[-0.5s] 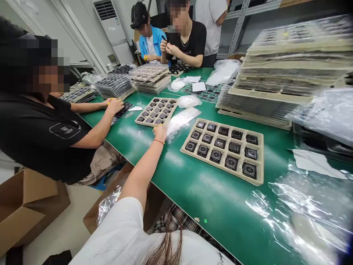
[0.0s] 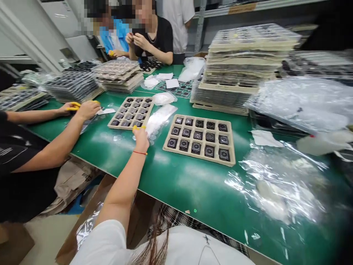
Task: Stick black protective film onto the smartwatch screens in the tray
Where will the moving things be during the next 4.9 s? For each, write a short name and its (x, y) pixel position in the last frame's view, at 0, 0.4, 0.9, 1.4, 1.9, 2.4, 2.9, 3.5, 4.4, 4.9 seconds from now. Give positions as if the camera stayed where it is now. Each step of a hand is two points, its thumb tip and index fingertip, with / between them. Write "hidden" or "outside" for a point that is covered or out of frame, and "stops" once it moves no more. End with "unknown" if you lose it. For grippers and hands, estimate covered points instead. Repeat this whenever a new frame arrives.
white wiping cloth: (266, 138) (266, 138) (266, 138) (266, 138) (266, 138) (266, 138) (266, 138) (266, 138) (211, 166) (251, 139)
clear sheet of black protective films: hidden outside (240, 163) (217, 178) (213, 186) (215, 194) (222, 196) (226, 194) (215, 203) (217, 172)
black smartwatch: (224, 155) (224, 155) (224, 155) (225, 155) (225, 154) (213, 167) (214, 166) (216, 164) (208, 156) (203, 151)
left hand: (145, 128)/(140, 123) (157, 127)/(149, 118) (215, 167)/(222, 154) (210, 155)/(207, 143) (212, 165)/(213, 159) (220, 177)/(218, 160) (222, 174)/(218, 161) (226, 173)/(220, 159) (222, 179)/(220, 166) (210, 162)/(206, 144)

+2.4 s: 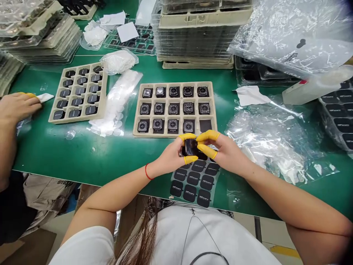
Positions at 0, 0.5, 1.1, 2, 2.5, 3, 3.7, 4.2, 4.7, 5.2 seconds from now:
white wiping cloth: (252, 96) (252, 96) (252, 96) (189, 146) (233, 102) stops
clear sheet of black protective films: (194, 179) (202, 178) (205, 178) (194, 190) (193, 157) (193, 158) (189, 183) (189, 183) (189, 184) (190, 179)
black smartwatch: (191, 147) (191, 145) (192, 145) (180, 139) (172, 136) (173, 132) (192, 151) (192, 151) (194, 150) (204, 126)
black protective film with logo: hidden hidden hidden hidden (212, 138) (210, 139) (196, 152) (195, 151) (194, 150) (199, 141)
left hand: (198, 159)/(196, 138) (201, 154)/(197, 138) (204, 156)/(197, 137) (200, 162)/(198, 146) (183, 148)/(175, 125) (183, 136)/(179, 125) (198, 161)/(199, 140) (199, 161)/(199, 140) (200, 161)/(200, 141) (194, 151)/(192, 137)
right hand: (198, 147)/(193, 144) (224, 129)/(219, 128) outside (194, 147)/(189, 149) (212, 138)/(208, 132) (221, 136)/(219, 137) (194, 146)/(194, 146) (195, 145)/(194, 145) (191, 152)/(190, 134) (196, 124)/(194, 123)

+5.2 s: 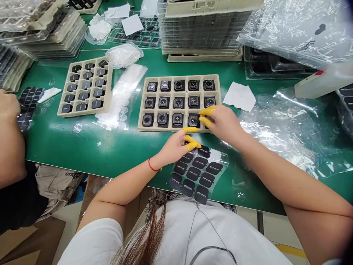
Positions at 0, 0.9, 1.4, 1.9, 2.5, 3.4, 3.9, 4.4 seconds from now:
white wiping cloth: (239, 96) (239, 96) (220, 108) (222, 113) (232, 107) stops
clear sheet of black protective films: (194, 173) (197, 174) (198, 174) (201, 172) (203, 159) (206, 160) (203, 162) (196, 175)
black smartwatch: (194, 120) (193, 139) (194, 138) (195, 138) (186, 133) (190, 138) (189, 136) (194, 142)
black protective film with logo: (203, 135) (211, 121) stops
black protective film with logo: hidden hidden hidden hidden (206, 135) (206, 134) (204, 135) (202, 142)
left hand: (198, 145)/(196, 131) (202, 148)/(198, 130) (203, 151)/(198, 132) (203, 150)/(199, 130) (196, 145)/(191, 123) (198, 148)/(196, 127) (199, 146)/(195, 125) (201, 152)/(200, 132)
right hand: (201, 119)/(199, 117) (229, 123)/(227, 120) (223, 121)/(221, 122) (216, 119)/(210, 117) (210, 134)/(205, 131) (208, 134)/(205, 136) stops

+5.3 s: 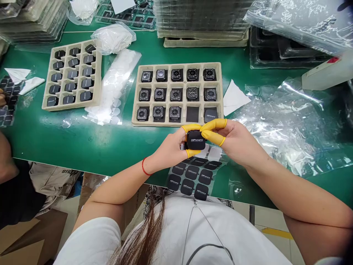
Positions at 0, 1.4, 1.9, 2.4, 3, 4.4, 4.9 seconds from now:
white wiping cloth: (234, 98) (234, 98) (234, 98) (235, 96) (214, 104) (230, 103) (230, 103)
clear sheet of black protective films: (192, 174) (187, 180) (192, 179) (193, 176) (197, 173) (200, 175) (200, 175)
black smartwatch: (194, 140) (192, 114) stops
black smartwatch: (175, 113) (177, 143) (188, 142) (190, 136) (197, 137) (197, 140) (197, 140)
black protective film with logo: (196, 140) (192, 115) stops
left hand: (201, 151)/(202, 130) (202, 153)/(202, 127) (206, 158)/(203, 128) (200, 149)/(197, 128) (203, 150)/(198, 129) stops

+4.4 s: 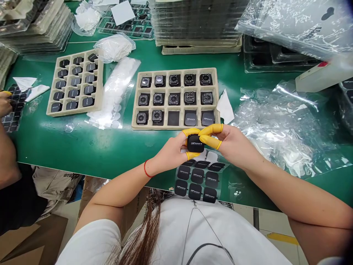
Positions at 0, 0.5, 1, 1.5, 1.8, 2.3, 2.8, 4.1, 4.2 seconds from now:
white wiping cloth: (225, 107) (225, 107) (225, 107) (225, 107) (225, 107) (225, 107) (208, 121) (227, 92) (227, 92)
clear sheet of black protective films: (197, 177) (197, 177) (198, 177) (190, 184) (192, 178) (195, 179) (193, 177) (199, 152) (197, 154)
black smartwatch: (194, 143) (194, 143) (193, 116) (184, 117) (179, 118) (173, 119) stops
black smartwatch: (158, 117) (158, 117) (158, 117) (157, 119) (178, 118) (190, 140) (191, 139) (174, 124) (174, 123)
black protective film with logo: (196, 144) (195, 143) (193, 116) (184, 117) (179, 118) (173, 119) stops
left hand: (201, 153)/(201, 134) (201, 153)/(200, 134) (198, 150)/(195, 133) (195, 161)/(197, 160) (195, 145)/(190, 130) (202, 150)/(195, 133) (199, 152)/(196, 131) (186, 134)/(178, 114) (186, 131)/(180, 117)
right hand: (198, 137)/(198, 137) (198, 137)/(197, 138) (190, 111)/(187, 109) (156, 116)/(157, 119) (182, 114)/(173, 109) (235, 121)/(230, 121) (210, 126)/(208, 129) (221, 127)/(218, 124) (224, 127)/(221, 127)

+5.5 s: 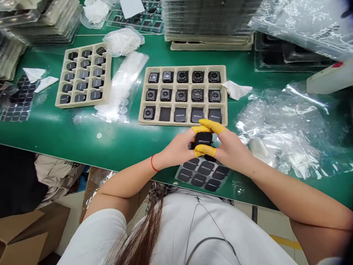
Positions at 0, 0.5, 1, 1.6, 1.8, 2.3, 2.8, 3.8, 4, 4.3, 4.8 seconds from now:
white wiping cloth: (237, 90) (237, 90) (237, 90) (237, 90) (237, 90) (193, 133) (218, 102) stops
clear sheet of black protective films: (203, 172) (193, 177) (197, 169) (203, 171) (201, 165) (201, 171) (209, 148) (203, 169) stops
black smartwatch: (204, 139) (163, 115) stops
black smartwatch: (149, 113) (149, 113) (182, 116) (200, 137) (197, 135) (190, 144) (193, 128) (199, 140) stops
black protective film with logo: (204, 139) (182, 125) (164, 114) stops
black protective film with logo: hidden hidden hidden hidden hidden hidden (210, 132) (201, 140) (202, 140) (202, 141) (200, 138)
left hand: (209, 152)/(210, 130) (202, 154)/(206, 152) (203, 140)/(196, 119) (210, 148)/(208, 127) (205, 146)/(203, 127) (206, 150)/(203, 134) (203, 140)/(197, 118) (205, 150)/(206, 130) stops
right hand: (200, 141)/(200, 123) (158, 110)/(158, 112) (185, 120)/(178, 117) (220, 132)/(217, 133) (243, 111)/(243, 110) (197, 145)/(195, 144) (210, 129)/(208, 122) (202, 134)/(202, 134) (203, 133)/(203, 133) (204, 134)/(203, 134) (205, 134)/(202, 130)

